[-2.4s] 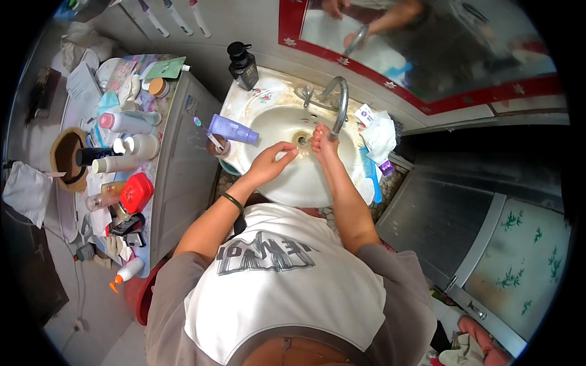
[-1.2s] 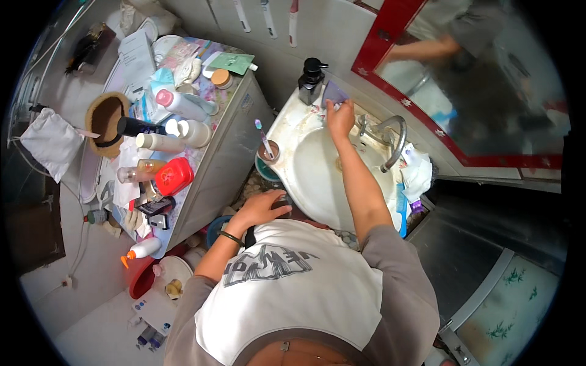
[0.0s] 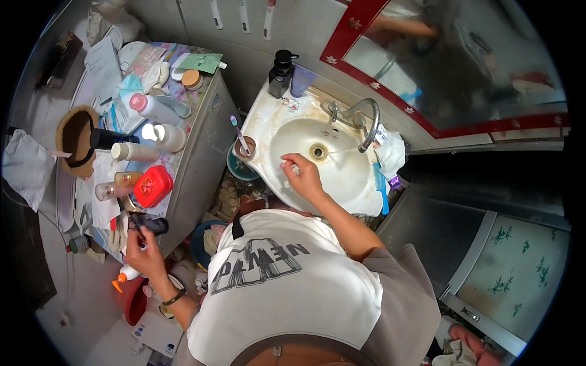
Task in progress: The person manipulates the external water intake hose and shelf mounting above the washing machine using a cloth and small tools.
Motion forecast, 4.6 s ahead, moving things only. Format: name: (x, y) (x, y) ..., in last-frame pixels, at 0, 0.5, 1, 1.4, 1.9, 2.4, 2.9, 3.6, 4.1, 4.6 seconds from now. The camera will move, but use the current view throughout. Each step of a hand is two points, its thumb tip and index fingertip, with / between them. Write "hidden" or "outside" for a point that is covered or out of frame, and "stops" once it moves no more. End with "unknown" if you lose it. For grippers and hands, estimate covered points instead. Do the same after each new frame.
black cosmetic tube: (150, 223) (272, 147) (271, 89) (265, 96) (270, 92) stops
white cleaning cloth: (294, 168) (290, 151) (278, 101) (278, 107) (328, 133) (360, 149) (350, 140) hidden hidden (321, 153)
left hand: (137, 225)/(138, 238) (254, 183)/(241, 157) (237, 217)/(227, 200) (238, 212)/(229, 197) (238, 207)/(232, 192) (234, 209)/(225, 196) (246, 208)/(239, 194) (238, 213)/(227, 201) (233, 210)/(223, 200) (257, 205)/(248, 181)
right hand: (286, 163)/(286, 155) (278, 150)/(282, 145) (270, 98)/(278, 94) (273, 109)/(280, 99) (324, 126)/(336, 120) (367, 140)/(371, 138) (356, 132)/(365, 130) (341, 131)/(332, 138) (322, 132)/(317, 139) (310, 151)/(313, 154)

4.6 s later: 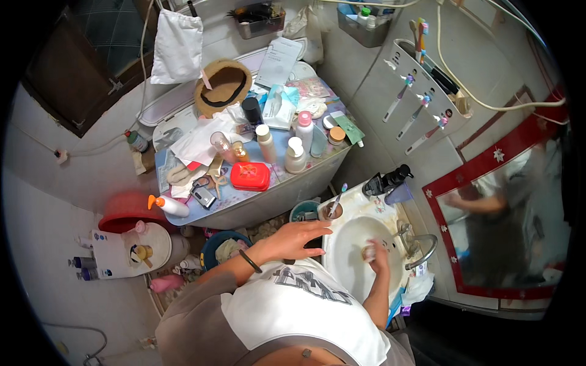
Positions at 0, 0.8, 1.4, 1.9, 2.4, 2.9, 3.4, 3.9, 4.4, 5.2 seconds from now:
white cleaning cloth: (369, 253) (387, 219) (296, 72) (301, 70) (327, 83) (364, 161) (354, 231) (307, 255) (298, 272) (288, 247)
flat white cardboard box: (279, 61) (279, 61) (279, 61) (286, 62) (317, 59) (344, 115) (317, 196) (284, 239) (295, 254) (303, 216)
left hand: (323, 250)/(330, 230) (272, 158)/(276, 148) (210, 119)/(211, 111) (212, 125)/(216, 119) (256, 140)/(258, 132) (282, 158)/(269, 133) (277, 208)/(276, 197) (253, 249)/(248, 236) (245, 263)/(242, 257) (251, 255)/(250, 249)
right hand: (363, 246)/(362, 249) (382, 214)/(384, 210) (295, 66)/(303, 69) (298, 53)/(302, 57) (325, 65)/(330, 67) (364, 133)/(368, 127) (352, 208)/(350, 202) (304, 257)/(298, 240) (296, 258)/(306, 258) (280, 245)/(281, 243)

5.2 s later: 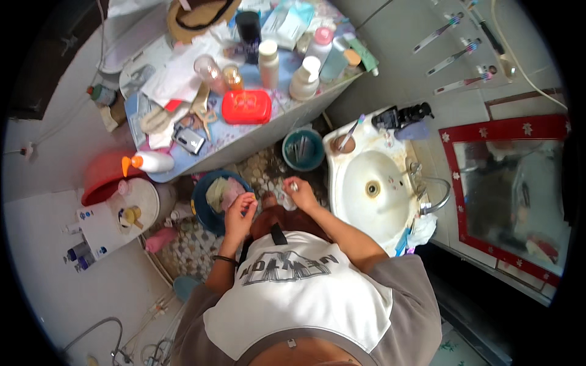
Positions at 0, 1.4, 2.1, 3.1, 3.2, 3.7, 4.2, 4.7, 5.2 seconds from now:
white cleaning cloth: (293, 187) (356, 114) (365, 129) (338, 163) (335, 170) (337, 188) (355, 217) (354, 175) (373, 108)
crumpled white tissue: (209, 44) (221, 49) (210, 8) (324, 167) (323, 164) (295, 175) (313, 147) hidden hidden
left hand: (255, 201)/(252, 193) (224, 35)/(227, 34) (203, 4)/(197, 4) (316, 166)/(316, 158) (318, 166)/(320, 162) (294, 170)/(295, 167) (314, 151)/(306, 150) (316, 174)/(317, 169) (295, 103)/(300, 92)
right hand: (284, 185)/(285, 182) (367, 114)/(367, 100) (376, 118)/(371, 107) (332, 167)/(333, 154) (327, 169)/(328, 161) (325, 183)/(327, 178) (345, 209)/(344, 207) (359, 175)/(357, 159) (358, 99)/(361, 94)

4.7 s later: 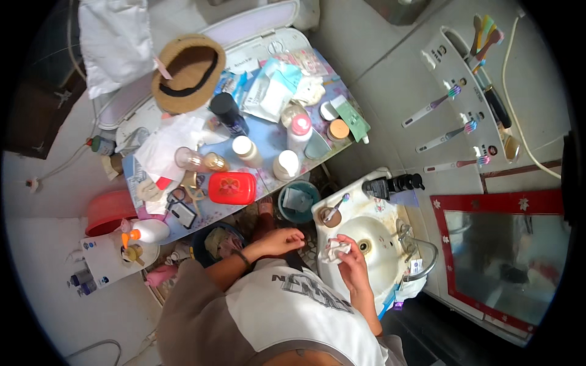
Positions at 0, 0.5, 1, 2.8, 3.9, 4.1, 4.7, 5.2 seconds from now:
white cleaning cloth: (335, 250) (354, 190) (356, 166) outside outside outside outside outside
left hand: (302, 242)/(303, 236) (268, 203)/(273, 191) (232, 155)/(234, 146) outside (207, 22)/outside (158, 28)/(131, 9) (100, 30)/(92, 22) outside
right hand: (339, 251)/(339, 234) (339, 182)/(343, 173) (363, 166)/(363, 141) outside outside outside outside outside

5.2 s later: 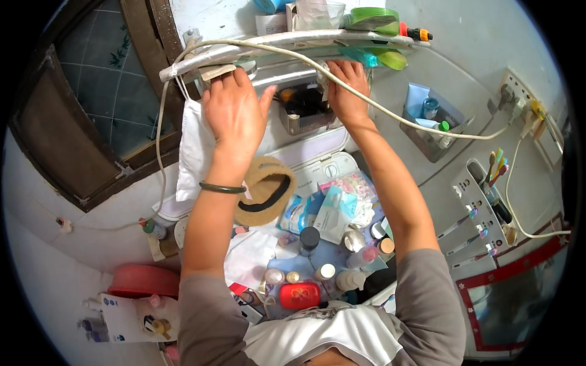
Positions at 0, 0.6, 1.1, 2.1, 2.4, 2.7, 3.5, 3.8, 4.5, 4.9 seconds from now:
white cleaning cloth: (323, 81) (291, 87) (283, 97) (269, 117) (265, 120) (277, 128) (275, 129) (284, 124) (289, 126) (296, 132)
round white and silver jar: (245, 69) (245, 69) (250, 68) (251, 158) (238, 164) (233, 150) (244, 150) (248, 122) (263, 126) (261, 122)
black hair clip: (234, 100) (234, 100) (234, 100) (234, 100) (242, 97) (251, 97) (258, 88) stops
left hand: (270, 93)/(239, 76) (292, 169)/(278, 152) (289, 159)/(268, 137) (242, 154)/(256, 143) (229, 158)/(244, 148) (223, 144)/(238, 129) (218, 133)/(246, 124) (232, 106)/(246, 97) (252, 102)/(263, 106) (253, 90)/(268, 103)
right hand: (334, 74)/(329, 61) (297, 86)/(286, 70) (231, 79)/(267, 81) (244, 112)/(254, 102) (248, 98)/(256, 95) (261, 105)/(267, 101) (260, 94)/(264, 85) (269, 88)/(270, 76) (265, 91)/(267, 85) (267, 95)/(266, 89)

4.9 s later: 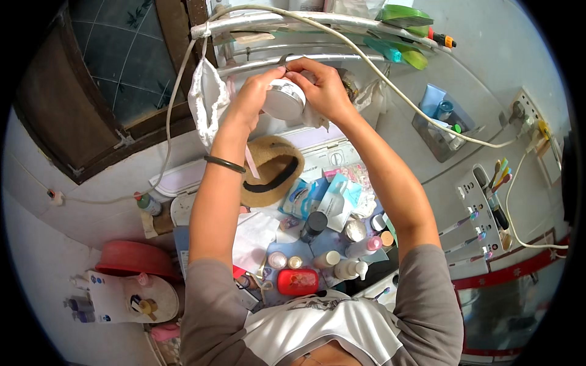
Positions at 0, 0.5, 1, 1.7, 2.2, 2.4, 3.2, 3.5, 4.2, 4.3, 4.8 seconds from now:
white cleaning cloth: (315, 113) (311, 110) (311, 108) (321, 167) (322, 226) (361, 227) (397, 238) (384, 251) (407, 249) (405, 259) (397, 273)
round white and silver jar: (283, 99) (274, 89) (289, 195) (281, 196) (335, 215) (345, 220) (378, 236) (395, 239) (392, 268) (397, 274) (399, 260)
left hand: (277, 65)/(290, 81) (265, 61)/(283, 66) (291, 154)/(293, 178) (252, 172)/(283, 177) (313, 197)/(342, 190) (331, 197)/(359, 191) (357, 209)/(388, 207) (366, 231)/(396, 218) (403, 291)/(398, 243) (405, 294)/(402, 245) (400, 279)/(398, 233)
right hand: (290, 72)/(289, 66) (288, 72)/(286, 65) (297, 68)/(294, 67) (302, 134)/(302, 129) (337, 248)/(328, 229) (369, 234)/(371, 215) (392, 252)/(403, 234) (381, 277)/(390, 264) (416, 251)/(410, 248) (413, 249)/(407, 250) (412, 253)/(404, 249)

